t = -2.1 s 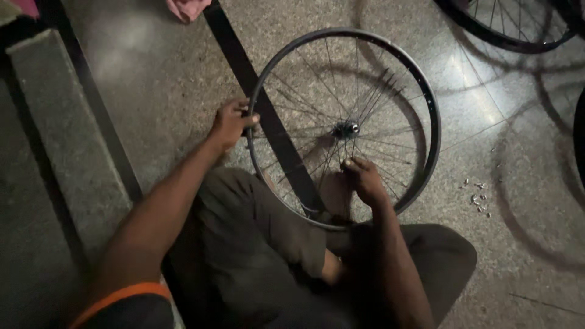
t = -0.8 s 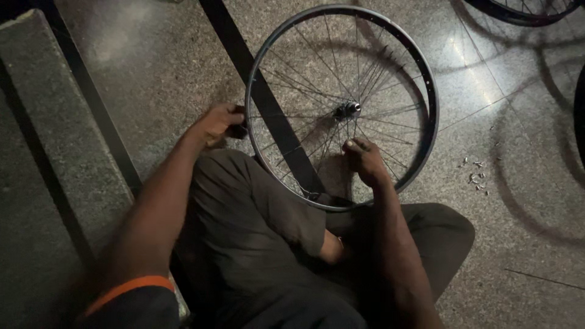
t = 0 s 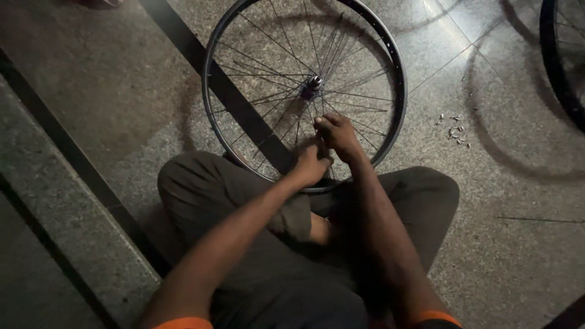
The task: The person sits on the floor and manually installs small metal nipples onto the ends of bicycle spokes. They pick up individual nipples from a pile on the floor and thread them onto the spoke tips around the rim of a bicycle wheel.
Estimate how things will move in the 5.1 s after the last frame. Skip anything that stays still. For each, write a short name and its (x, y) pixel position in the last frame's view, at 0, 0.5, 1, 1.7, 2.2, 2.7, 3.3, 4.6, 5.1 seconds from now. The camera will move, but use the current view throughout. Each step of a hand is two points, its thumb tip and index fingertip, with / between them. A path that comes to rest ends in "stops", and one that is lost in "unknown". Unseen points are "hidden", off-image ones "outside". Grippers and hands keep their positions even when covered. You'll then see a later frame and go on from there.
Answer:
black spoked bicycle wheel: (306, 89) (302, 85) (307, 86) (299, 65) (300, 61) (302, 67) (306, 69) stops
left hand: (328, 161)/(320, 156) (317, 176)/(314, 174) (334, 162)/(330, 157) (350, 132)/(346, 133) (353, 133)/(347, 134) (347, 135)/(344, 134) (352, 135)/(349, 139) (353, 146)/(345, 146) (351, 150)/(348, 146)
right hand: (318, 119)/(316, 128) (336, 121)/(337, 120) (418, 131)/(421, 123) (357, 156)/(360, 153) (351, 152)/(355, 150) (350, 155)/(354, 154) (352, 153)/(355, 154) (351, 160)/(354, 158) (354, 159)/(356, 158)

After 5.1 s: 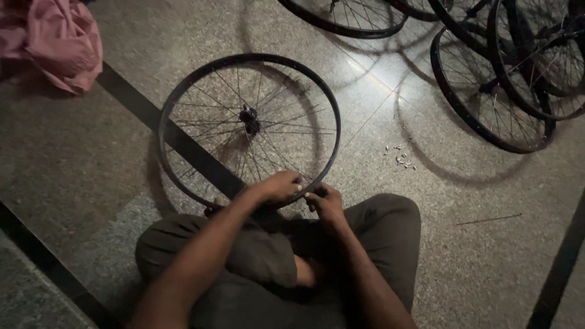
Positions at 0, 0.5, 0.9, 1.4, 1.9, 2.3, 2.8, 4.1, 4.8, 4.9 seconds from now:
left hand: (302, 188)/(299, 186) (305, 184)/(296, 191) (300, 185)/(291, 189) (284, 189)/(278, 187) (297, 175)/(295, 178) (302, 179)/(300, 176) (300, 173)/(298, 171) (304, 169)/(300, 170) (301, 170)/(296, 174) (295, 167)/(290, 167)
right hand: (306, 195)/(307, 194) (337, 183)/(336, 174) (335, 176)/(333, 170) (326, 175)/(325, 173) (316, 187)/(315, 183) (310, 192)/(312, 188) (306, 190)/(307, 188) (311, 187)/(313, 185) stops

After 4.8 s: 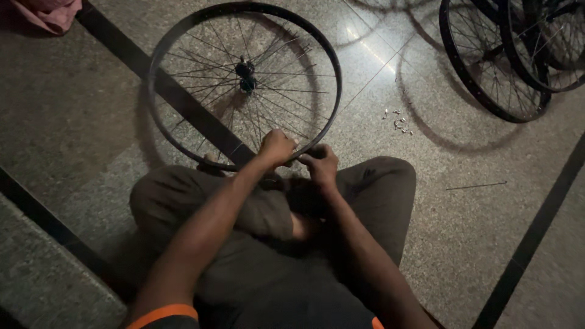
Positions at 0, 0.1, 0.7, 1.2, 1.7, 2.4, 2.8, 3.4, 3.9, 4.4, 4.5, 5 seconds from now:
black spoked bicycle wheel: (245, 83) (244, 84) (244, 86) (241, 87) (243, 88) (238, 89) (245, 95) (240, 94) (237, 91) (238, 87) (234, 92) (229, 97)
left hand: (295, 140)/(290, 145) (289, 137)/(284, 137) (298, 150)/(293, 152) (298, 146)/(290, 149) (293, 152)/(290, 157) (289, 154)/(286, 154) (281, 140)/(269, 136) (263, 96)/(251, 90) (263, 92)/(258, 85) (268, 107)/(274, 112) (263, 106)/(272, 111) (285, 142)/(284, 148)
right hand: (302, 156)/(310, 153) (302, 155)/(307, 154) (299, 158)/(303, 156) (302, 158)/(304, 156) (304, 161)/(305, 158) (340, 144)/(335, 140) (360, 121)/(359, 113) (335, 112)/(334, 114) (322, 124)/(322, 124) (324, 129)/(324, 130) (324, 130)/(324, 131) (321, 129)/(320, 128)

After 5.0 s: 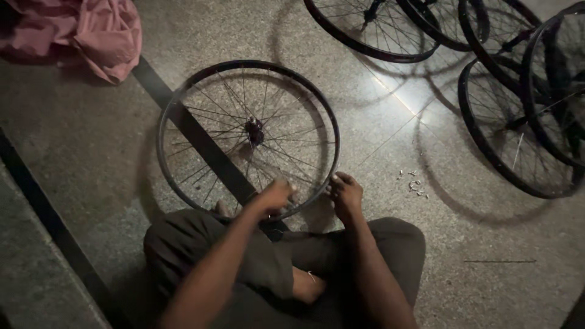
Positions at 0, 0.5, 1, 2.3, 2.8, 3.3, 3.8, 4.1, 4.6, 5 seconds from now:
left hand: (298, 185)/(296, 190) (296, 189)/(292, 186) (303, 179)/(299, 178) (302, 176)/(295, 177) (302, 177)/(293, 178) (296, 180)/(292, 176) (302, 184)/(297, 186) (304, 183)/(300, 185) stops
right hand: (335, 176)/(333, 175) (329, 188)/(327, 183) (315, 194)/(316, 188) (304, 192)/(305, 190) (303, 193)/(304, 191) (302, 192)/(304, 191) (305, 194)/(306, 194) (306, 193)/(308, 192) (305, 196)/(308, 193) (339, 187)/(336, 181)

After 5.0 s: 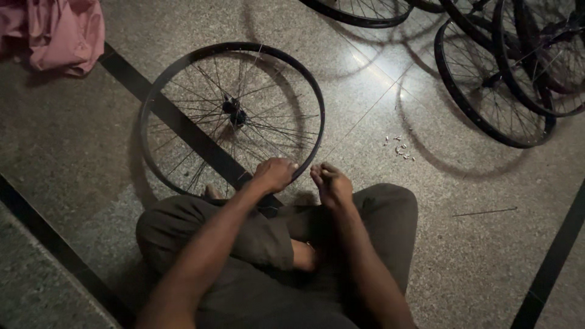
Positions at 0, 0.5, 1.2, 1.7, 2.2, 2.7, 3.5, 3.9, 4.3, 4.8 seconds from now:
left hand: (293, 167)/(289, 169) (288, 176)/(283, 178) (277, 176)/(272, 178) (285, 162)/(287, 161) (290, 164)/(286, 164) (289, 162)/(288, 163) (291, 161)/(287, 165) (292, 161)/(288, 165) (292, 161)/(288, 165) (290, 162)/(279, 157)
right hand: (325, 167)/(322, 161) (324, 164)/(326, 161) (305, 167)/(307, 169) (306, 174)/(304, 171) (299, 174)/(300, 171) stops

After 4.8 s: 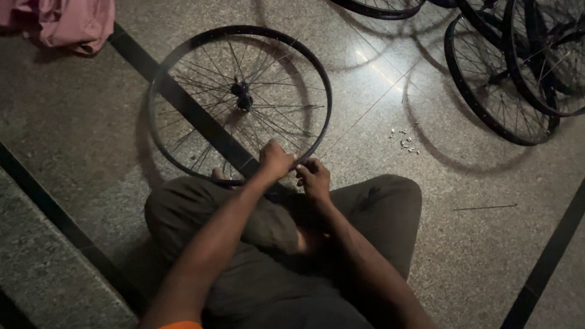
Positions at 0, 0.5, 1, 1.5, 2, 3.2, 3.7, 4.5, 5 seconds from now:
black spoked bicycle wheel: (240, 102) (238, 103) (236, 102) (238, 100) (239, 101) (242, 95) (239, 93) (258, 95) (254, 98)
left hand: (294, 153)/(283, 148) (293, 160)/(286, 163) (293, 159)/(285, 162) (293, 161)/(288, 161) (286, 164)/(282, 163) (278, 109)/(281, 115) (275, 109)/(275, 109) (293, 159)/(289, 162) (309, 144)/(306, 146)
right hand: (299, 166)/(300, 165) (296, 169)/(297, 168) (295, 169)/(295, 168) (295, 170)/(295, 169) (328, 146)/(328, 146) (316, 146)/(315, 148) (311, 147)/(311, 155) (322, 146)/(323, 152) (400, 147)/(423, 136)

